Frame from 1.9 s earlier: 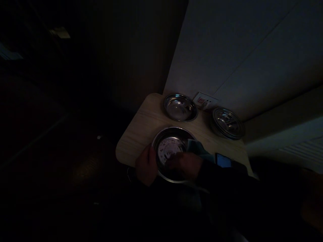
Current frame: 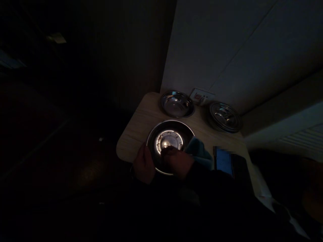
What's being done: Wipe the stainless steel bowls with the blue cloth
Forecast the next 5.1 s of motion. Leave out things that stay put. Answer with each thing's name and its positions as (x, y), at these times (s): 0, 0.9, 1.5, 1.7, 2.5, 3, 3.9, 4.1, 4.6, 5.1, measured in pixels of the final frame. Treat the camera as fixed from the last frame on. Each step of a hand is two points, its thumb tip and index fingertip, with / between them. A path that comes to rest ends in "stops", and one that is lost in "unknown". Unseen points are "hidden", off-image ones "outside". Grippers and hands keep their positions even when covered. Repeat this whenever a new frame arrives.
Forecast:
blue cloth: (198, 153) (197, 153) (193, 153) (188, 151) (196, 168) (196, 126) (189, 136) (192, 138) (187, 146) (187, 145)
left hand: (146, 148)/(147, 142) (146, 149)/(146, 142) (147, 150)/(147, 143) (145, 150)/(144, 143) (147, 149)/(146, 142) (147, 148)/(147, 142) (150, 145)/(152, 140) stops
right hand: (165, 160)/(162, 163) (162, 156)/(160, 157) (161, 153)/(159, 154) (158, 153)/(156, 154) (181, 138)/(177, 137) (196, 132)/(193, 127) (175, 152)/(169, 153) (175, 153)/(170, 153) (161, 166)/(159, 167) (164, 166)/(163, 169)

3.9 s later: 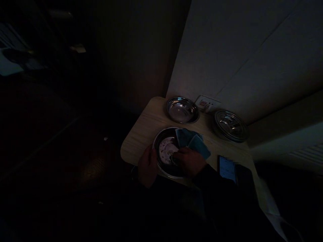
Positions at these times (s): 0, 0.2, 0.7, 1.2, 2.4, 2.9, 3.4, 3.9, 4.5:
blue cloth: (193, 143) (196, 145) (191, 153) (191, 152) (189, 152) (192, 152) (190, 152) (193, 152) (193, 152)
right hand: (178, 158)/(172, 158) (179, 159)/(173, 158) (164, 172)/(162, 172) (167, 172)/(166, 175) (168, 172)/(167, 174) (169, 173)/(168, 174) stops

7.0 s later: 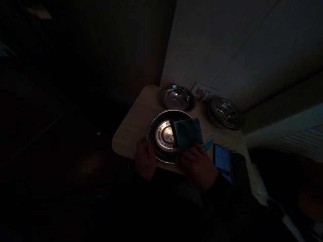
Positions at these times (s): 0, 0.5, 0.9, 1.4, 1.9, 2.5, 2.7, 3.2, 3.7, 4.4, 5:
blue cloth: (190, 134) (190, 136) (190, 136) (184, 137) (190, 139) (187, 140) (189, 142) (191, 143) (191, 144) (194, 142) (193, 141)
right hand: (179, 163)/(177, 164) (175, 162)/(172, 161) (176, 162)/(173, 161) (161, 156)/(158, 157) (166, 162)/(164, 163) (164, 161)/(160, 161) (165, 162)/(161, 161) (165, 162)/(161, 160) (163, 161)/(158, 159) (168, 158)/(166, 158) (171, 160)/(167, 158)

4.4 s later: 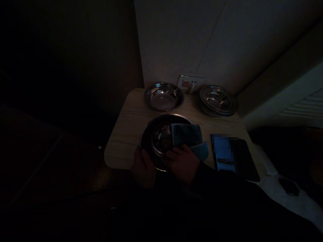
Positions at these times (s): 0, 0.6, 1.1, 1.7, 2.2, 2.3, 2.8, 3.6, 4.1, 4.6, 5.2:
blue cloth: (188, 138) (187, 137) (194, 143) (191, 139) (187, 138) (189, 139) (196, 143) (189, 146) (186, 145) (188, 143) (184, 144)
right hand: (164, 161)/(163, 161) (168, 162)/(164, 161) (170, 164)/(166, 164) (167, 160)/(164, 159) (166, 160)/(163, 159) (168, 161)/(165, 161) (171, 169)/(168, 168) (162, 170)/(159, 168) (163, 168)/(161, 166) (165, 170)/(162, 168) (161, 169)/(159, 167)

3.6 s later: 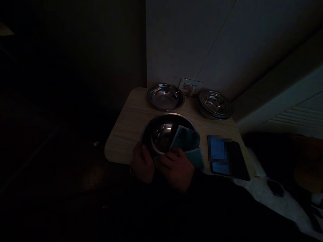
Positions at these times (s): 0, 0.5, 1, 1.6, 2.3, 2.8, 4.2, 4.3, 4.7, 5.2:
blue cloth: (187, 144) (185, 143) (187, 140) (184, 141) (185, 143) (184, 143) (195, 145) (195, 146) stops
right hand: (161, 165)/(158, 163) (163, 164)/(160, 162) (164, 164)/(161, 163) (160, 163)/(158, 162) (161, 163)/(159, 164) (161, 162)/(160, 165) (183, 162)/(177, 155) (182, 163)/(176, 156) (183, 162)/(177, 156) (174, 163)/(168, 158)

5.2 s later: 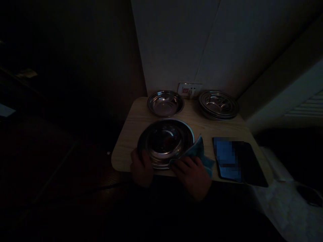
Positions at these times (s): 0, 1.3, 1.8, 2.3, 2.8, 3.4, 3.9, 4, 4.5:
large stainless steel bowl: (166, 144) (165, 142) (161, 138) (164, 140) (163, 139) (161, 138) (163, 139) (158, 136) (163, 141)
blue cloth: (198, 153) (193, 151) (185, 144) (190, 146) (188, 144) (184, 142) (185, 144) (180, 139) (185, 143)
left hand: (144, 151)/(139, 148) (144, 149)/(143, 151) stops
right hand: (176, 170)/(170, 166) (162, 163)/(155, 159) (161, 162)/(151, 156) (160, 160)/(154, 157) (159, 160)/(154, 157) (156, 159)/(150, 155) (154, 156)/(149, 153) stops

